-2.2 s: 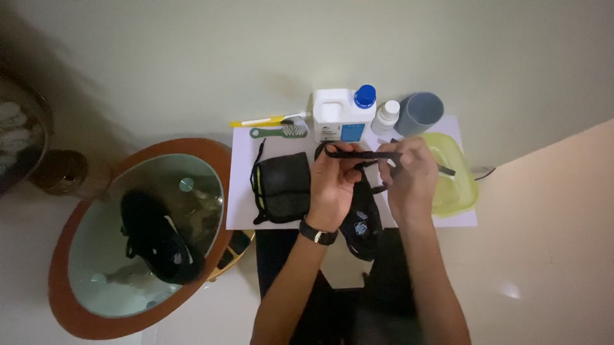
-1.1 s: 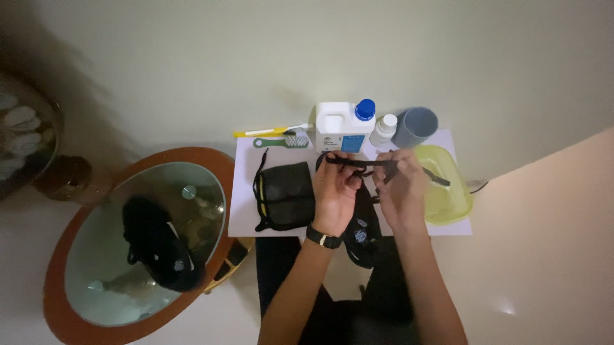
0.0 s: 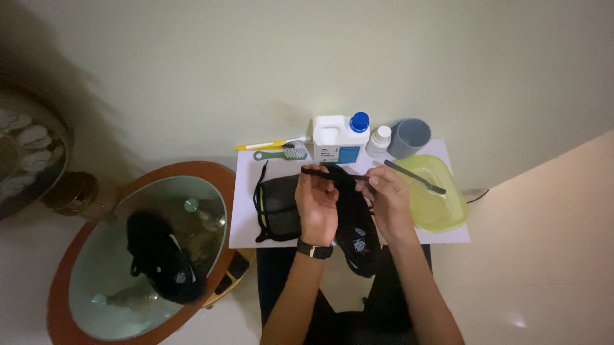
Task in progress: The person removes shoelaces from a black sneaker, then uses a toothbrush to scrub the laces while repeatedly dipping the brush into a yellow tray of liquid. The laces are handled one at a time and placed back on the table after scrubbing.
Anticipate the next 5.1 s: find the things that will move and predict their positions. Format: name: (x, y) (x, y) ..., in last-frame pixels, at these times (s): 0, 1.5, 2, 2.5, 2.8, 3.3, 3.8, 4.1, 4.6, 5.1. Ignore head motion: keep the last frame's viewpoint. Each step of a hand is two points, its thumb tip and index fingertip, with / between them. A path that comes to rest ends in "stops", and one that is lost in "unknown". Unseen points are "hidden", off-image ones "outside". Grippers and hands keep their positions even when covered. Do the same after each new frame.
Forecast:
black shoelace: (341, 175) (351, 166) (339, 167) (334, 173) (347, 184) (356, 186) (363, 164) (335, 156) (331, 156) (341, 145)
left hand: (303, 170)/(315, 172) (324, 164)/(319, 164) (308, 158)/(307, 163) (316, 167)/(315, 161) (338, 191)/(345, 179) (352, 190)/(351, 183) (348, 191)/(353, 184) (321, 160)/(335, 149) (314, 144)/(324, 127) (315, 137)/(334, 142)
right hand: (372, 175)/(368, 180) (379, 165)/(373, 181) (374, 166)/(366, 173) (351, 180)/(345, 174) (356, 183)/(352, 176) (362, 184)/(355, 182) (378, 147)/(366, 151) (334, 185)/(333, 172) (349, 166)/(342, 164) (349, 155)/(340, 154)

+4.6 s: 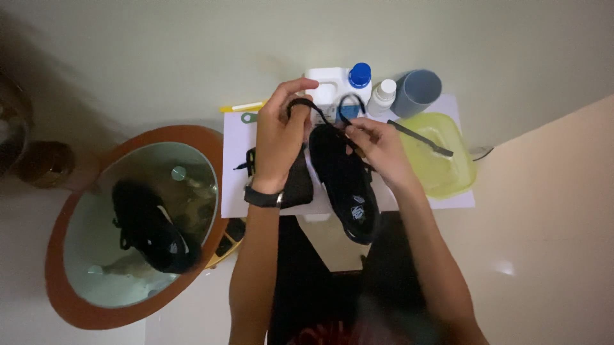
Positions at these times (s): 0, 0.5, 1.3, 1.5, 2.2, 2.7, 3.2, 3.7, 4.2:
black shoelace: (326, 119) (337, 106) (355, 114) (346, 97) (302, 41) (288, 85) (393, 67) (355, 89) (334, 103)
left hand: (304, 105)/(317, 83) (305, 96)/(328, 101) (364, 130)/(356, 135) (339, 89)/(353, 86) (241, 2)/outside (190, 32)/(169, 12) (284, 111)/(291, 109) (345, 108)/(355, 102) (263, 96)/(270, 99)
right hand: (347, 129)/(339, 128) (347, 118)/(336, 116) (387, 103)/(330, 68) (353, 89)/(355, 27) (349, 108)/(331, 114) (351, 136)/(363, 153) (436, 56)/(414, 54) (370, 90)/(359, 108) (379, 109)/(375, 126)

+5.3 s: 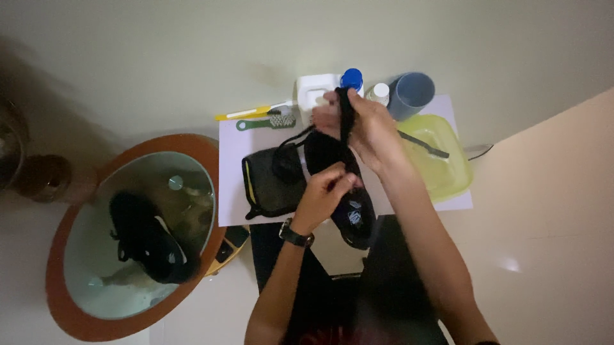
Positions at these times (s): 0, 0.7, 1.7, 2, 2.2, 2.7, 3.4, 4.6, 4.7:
black shoelace: (344, 120) (332, 156) (324, 133) (318, 117) (323, 110) (344, 100) (316, 99) (362, 153) (363, 153)
left hand: (357, 175)/(350, 195) (329, 153)/(341, 153) (266, 91)/(288, 101) (276, 67)/(302, 87) (295, 52)/(315, 83) (341, 55)/(352, 93) (287, 37)/(305, 66) (299, 166)/(281, 145) (301, 166)/(281, 151)
right hand: (350, 90)/(324, 96) (336, 173)/(327, 172) (362, 160)/(360, 160) (361, 150)/(360, 148) (355, 147)/(354, 150) (334, 133)/(348, 149) (323, 142)/(330, 158) (351, 183)/(354, 171) (358, 179)/(359, 169)

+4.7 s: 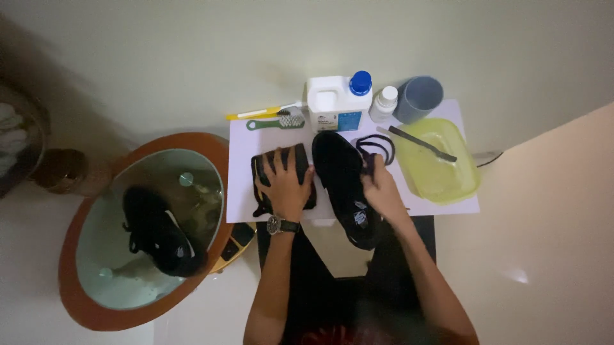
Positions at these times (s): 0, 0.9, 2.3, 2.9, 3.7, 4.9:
black shoelace: (372, 153) (320, 147) (361, 148) (363, 150) (344, 158) (350, 166)
black sneaker: (343, 189) (286, 173) (274, 172) stops
dark grey folded cloth: (283, 179) (255, 183) (323, 167) (269, 158) (271, 162) (271, 162)
left hand: (310, 165)/(292, 150) (242, 172)/(234, 151) (333, 152)/(322, 138) (295, 140)/(281, 125) (345, 182)/(368, 154) (321, 159)/(328, 138)
right hand: (366, 179)/(367, 170) (299, 166)/(301, 145) (373, 154)/(372, 154) (370, 152)/(366, 157) (353, 186)/(359, 175) (373, 181)/(372, 170)

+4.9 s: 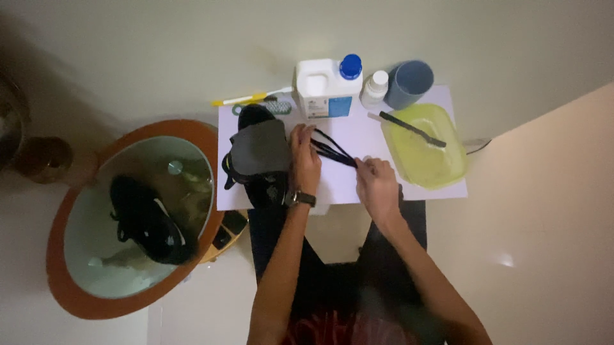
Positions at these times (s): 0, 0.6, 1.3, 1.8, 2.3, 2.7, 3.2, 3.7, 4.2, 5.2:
black shoelace: (338, 154) (342, 154) (346, 158) (344, 153) (362, 156) (385, 170) (385, 170) (385, 170) (358, 156) (355, 151)
black toothbrush: (413, 129) (413, 129) (413, 129) (413, 129) (413, 129) (420, 134) (416, 134) (405, 138) (362, 164) (322, 156)
left hand: (309, 147)/(316, 125) (318, 142)/(325, 128) (348, 165)/(333, 141) (325, 149)/(330, 139) (364, 140)/(373, 129) (415, 123)/(410, 116) (402, 130)/(398, 135) (390, 139)/(387, 140) (342, 177)/(343, 176) (317, 174)/(319, 166)
right hand: (361, 169)/(360, 157) (361, 164)/(356, 156) (365, 161)/(357, 155) (364, 160)/(357, 152) (379, 163)/(369, 148) (445, 170)/(451, 151) (445, 175)/(460, 149) (440, 174)/(457, 150) (375, 168)/(377, 161) (372, 165)/(372, 166)

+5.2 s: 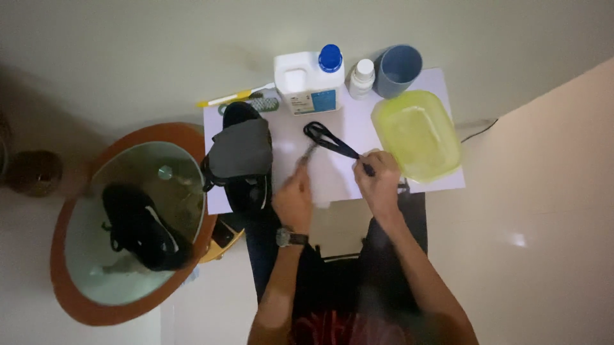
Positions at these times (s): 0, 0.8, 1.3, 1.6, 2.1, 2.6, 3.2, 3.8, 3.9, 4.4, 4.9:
black toothbrush: (309, 153) (302, 147) (298, 145) (301, 145) (304, 151) (315, 155) (316, 157) (314, 156) (340, 167) (343, 167) (337, 166)
left hand: (303, 173)/(304, 164) (295, 166)/(296, 159) (291, 167)/(288, 157) (295, 169)/(294, 155) (296, 173)/(299, 157) (300, 176)/(311, 156) (304, 176)/(309, 169) (305, 175)/(311, 159) (312, 185)/(336, 167) (331, 187)/(336, 174) (328, 192)/(336, 176)
right hand: (359, 160)/(359, 161) (361, 164)/(366, 167) (362, 166)/(366, 170) (362, 165)/(367, 172) (362, 164)/(367, 169) stops

